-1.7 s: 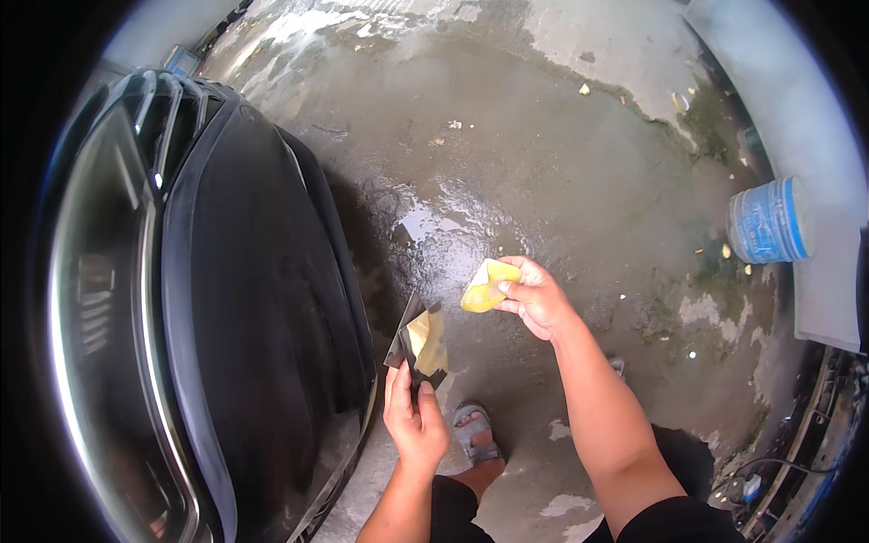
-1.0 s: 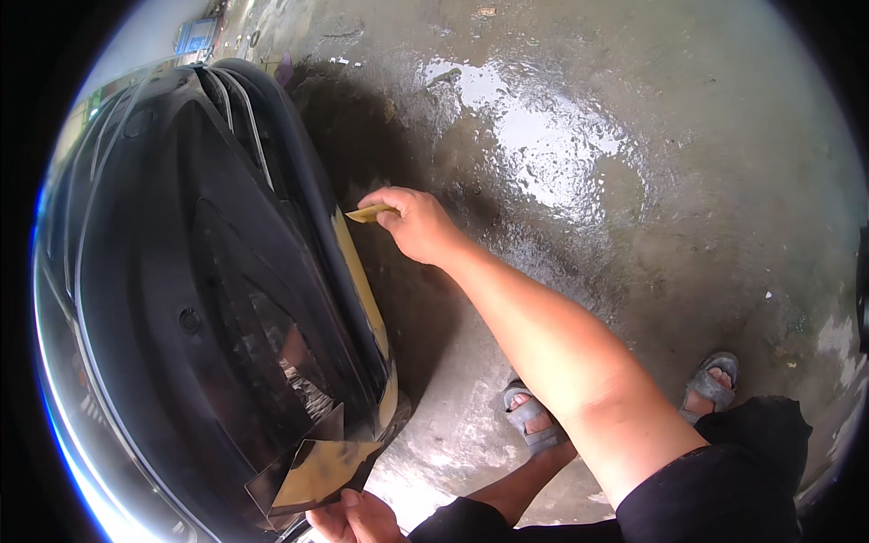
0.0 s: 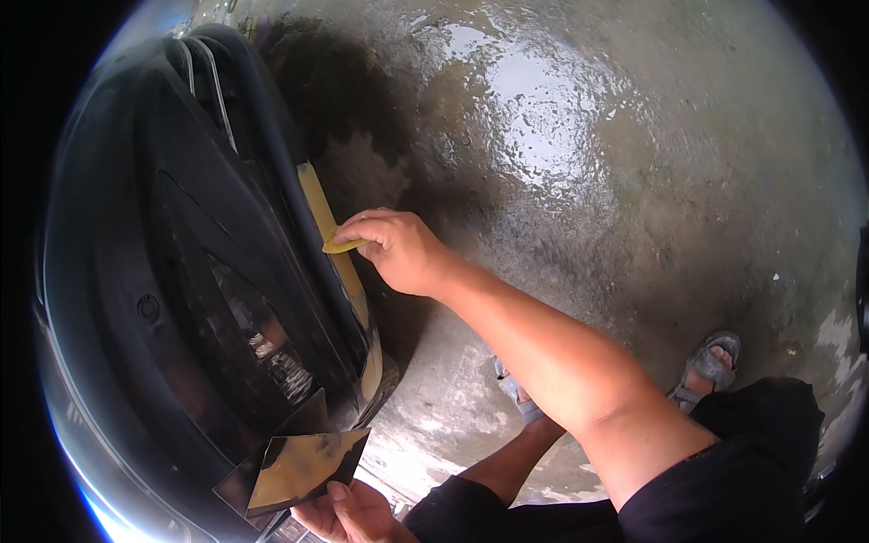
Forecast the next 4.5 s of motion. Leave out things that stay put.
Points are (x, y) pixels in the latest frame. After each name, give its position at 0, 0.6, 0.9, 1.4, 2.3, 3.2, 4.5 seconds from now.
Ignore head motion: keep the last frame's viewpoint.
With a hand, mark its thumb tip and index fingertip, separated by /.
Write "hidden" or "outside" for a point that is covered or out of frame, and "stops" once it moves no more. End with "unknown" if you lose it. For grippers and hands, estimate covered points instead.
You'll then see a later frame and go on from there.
yellow plastic putty spreader: (345, 246) (370, 310) (381, 330) (311, 186) (342, 255) (346, 262) hidden
left hand: (332, 492)/(282, 486) (327, 503)/(279, 494) (333, 509)/(281, 505) (329, 497)/(280, 493) (330, 501)/(281, 497) (331, 493)/(282, 494) (333, 493)/(285, 488)
right hand: (362, 246)/(339, 235) (385, 318)/(365, 307) (401, 329)/(381, 324) (344, 183)/(316, 180) (380, 255)/(348, 246) (382, 260)/(349, 250) (331, 229)/(329, 229)

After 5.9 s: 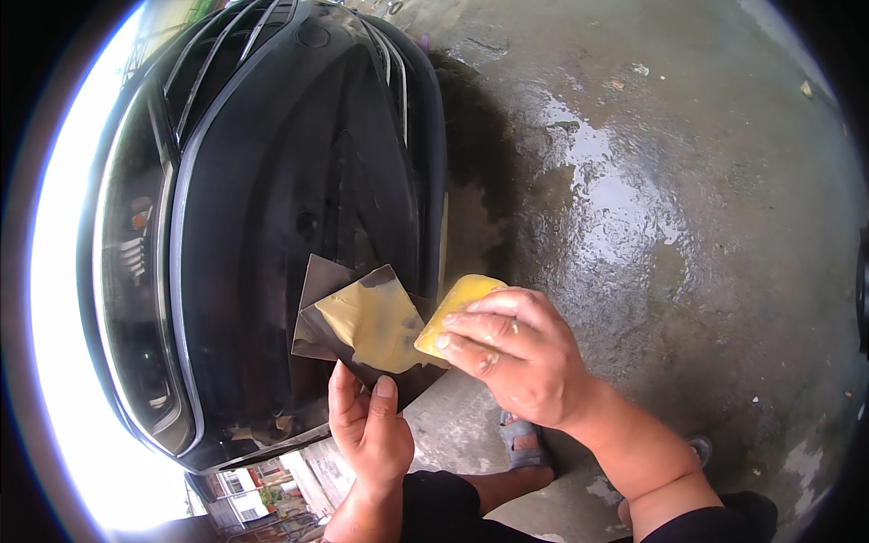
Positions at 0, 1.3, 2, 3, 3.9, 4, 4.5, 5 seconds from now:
yellow plastic putty spreader: (462, 310) (483, 228) (455, 214) (446, 292) (463, 187) (454, 184) (443, 266) (437, 337)
metal scraper plates with yellow filler: (364, 320) (247, 194) (174, 165) (190, 160) (179, 165) (179, 166) (179, 164) (200, 154)
left hand: (386, 385)/(352, 340) (216, 260)/(216, 198) (149, 204)/(133, 181) (152, 197)/(127, 174) (146, 201)/(129, 172) (144, 202)/(130, 172) (139, 214)/(134, 181) (160, 220)/(156, 183)
right hand: (466, 360)/(450, 346) (488, 227)/(483, 212) (466, 219)/(456, 206) (452, 299)/(442, 282) (474, 194)/(462, 180) (467, 189)/(452, 176) (460, 281)/(443, 262) (447, 351)/(434, 337)

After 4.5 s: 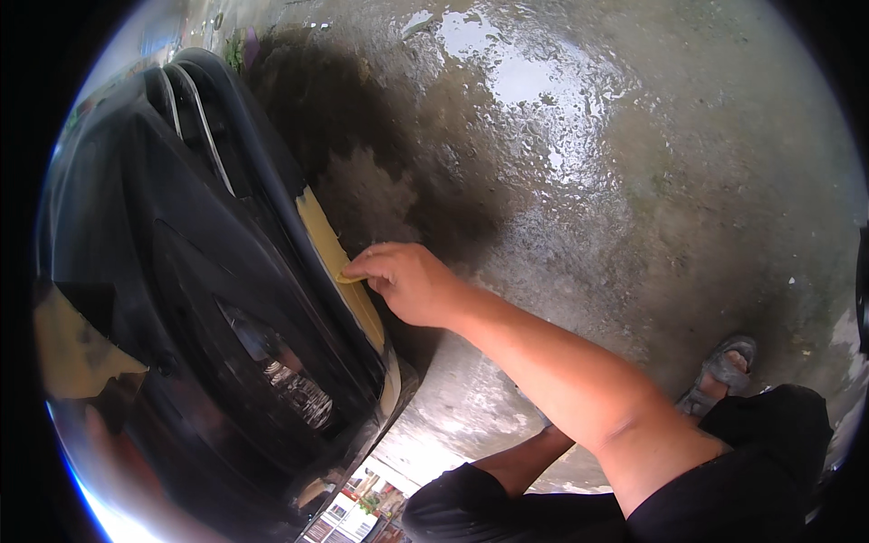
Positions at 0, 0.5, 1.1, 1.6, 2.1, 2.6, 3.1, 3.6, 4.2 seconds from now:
yellow plastic putty spreader: (352, 277) (391, 352) (304, 344) (372, 216) (307, 204) (370, 314) (395, 245) (316, 186) (383, 326)
metal scraper plates with yellow filler: (84, 348) (86, 336) (189, 317) (138, 320) (124, 319) (118, 325) (113, 327) (104, 333) (106, 327)
left hand: (90, 416)/(69, 394) (101, 415)/(77, 393) (197, 388)/(170, 320) (153, 403)/(125, 331) (130, 408)/(102, 344) (110, 410)/(88, 355) (106, 402)/(89, 356) (100, 422)/(81, 372) (97, 414)/(81, 369)
right hand: (380, 282)/(349, 272) (410, 361)/(387, 354) (333, 359)/(310, 295) (396, 224)/(373, 202) (336, 203)/(308, 198) (395, 322)/(369, 315) (406, 247)/(392, 231) (333, 187)/(313, 182) (403, 325)/(382, 322)

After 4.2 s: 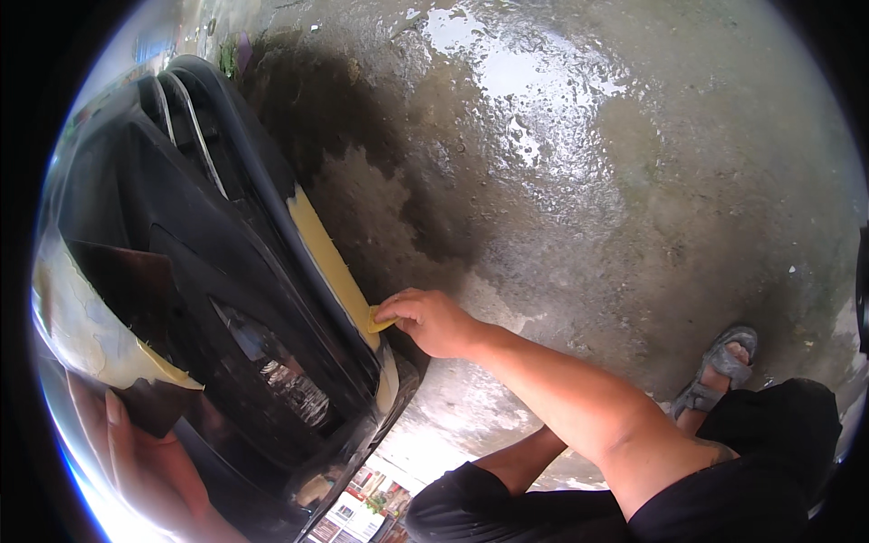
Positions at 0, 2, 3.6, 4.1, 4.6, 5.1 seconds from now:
yellow plastic putty spreader: (380, 322) (391, 334) (345, 208) (372, 254) (358, 243) (370, 277)
metal scraper plates with yellow filler: (106, 326) (116, 323) (99, 347) stops
left hand: (98, 410)/(83, 367) (109, 414)/(94, 364) (105, 429)/(93, 388) (107, 435)/(94, 397) stops
right hand: (399, 321)/(379, 318) (397, 341)/(387, 330) (340, 202)/(342, 187) (366, 247)/(363, 230) (379, 242)/(337, 207) (389, 275)/(343, 243)

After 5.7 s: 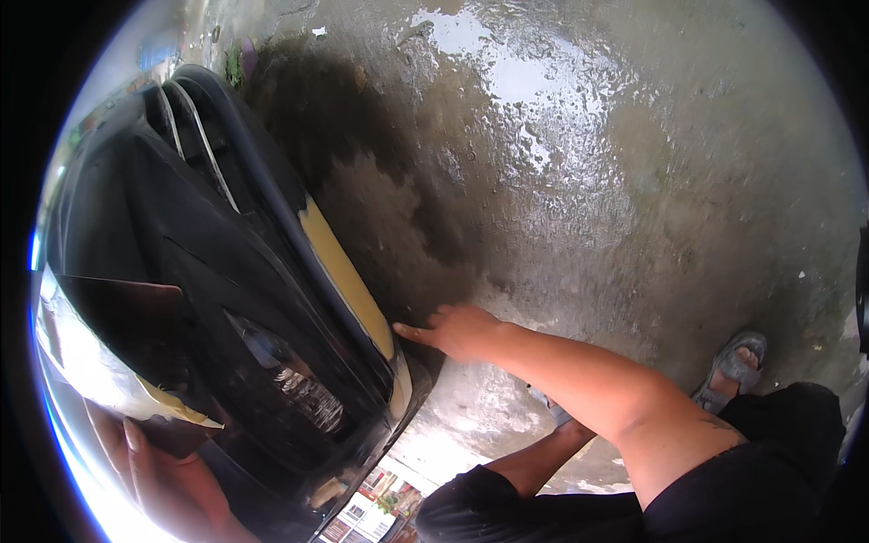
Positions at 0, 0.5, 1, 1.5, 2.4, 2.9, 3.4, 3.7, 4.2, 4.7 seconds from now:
yellow plastic putty spreader: (412, 258) (439, 233) (201, 349) (259, 317) (345, 189) (330, 193) (333, 218) (346, 184) (350, 196) (171, 398)
metal scraper plates with yellow filler: (117, 356) (119, 349) (154, 326) (118, 340) (99, 357) (103, 360) (103, 357) (103, 355) (103, 357) (120, 343)
left hand: (119, 438)/(105, 391) (122, 430)/(102, 378) (162, 397)/(140, 334) (149, 412)/(117, 353) (114, 426)/(91, 385) (123, 437)/(97, 404) (114, 429)/(93, 394) (115, 429)/(92, 394) (117, 425)/(95, 387) (133, 420)/(113, 365)
right hand: (449, 337)/(399, 316) (437, 227)/(436, 210) (235, 375)/(183, 288) (304, 343)/(242, 334) (349, 185)/(337, 175) (333, 190)/(318, 182) (345, 214)/(329, 203) (352, 181)/(341, 173) (356, 196)/(341, 186) (243, 428)/(186, 401)

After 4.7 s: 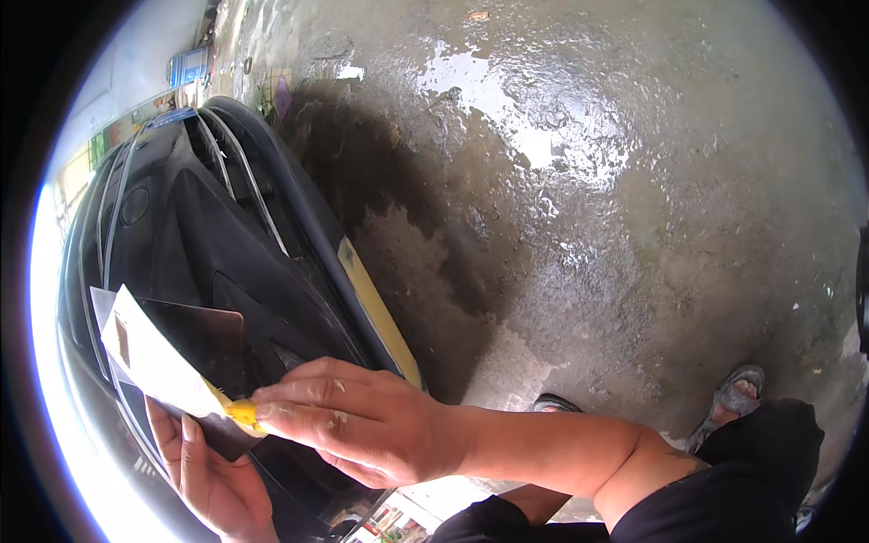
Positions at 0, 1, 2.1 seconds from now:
yellow plastic putty spreader: (246, 414) (366, 268) (482, 248)
metal scraper plates with yellow filler: (171, 361) (155, 367) (139, 370)
left hand: (180, 430)/(159, 379) (156, 437)/(135, 391) (149, 428)/(131, 386)
right hand: (304, 442)/(268, 417) (377, 274)/(363, 264) (481, 242)/(472, 220)

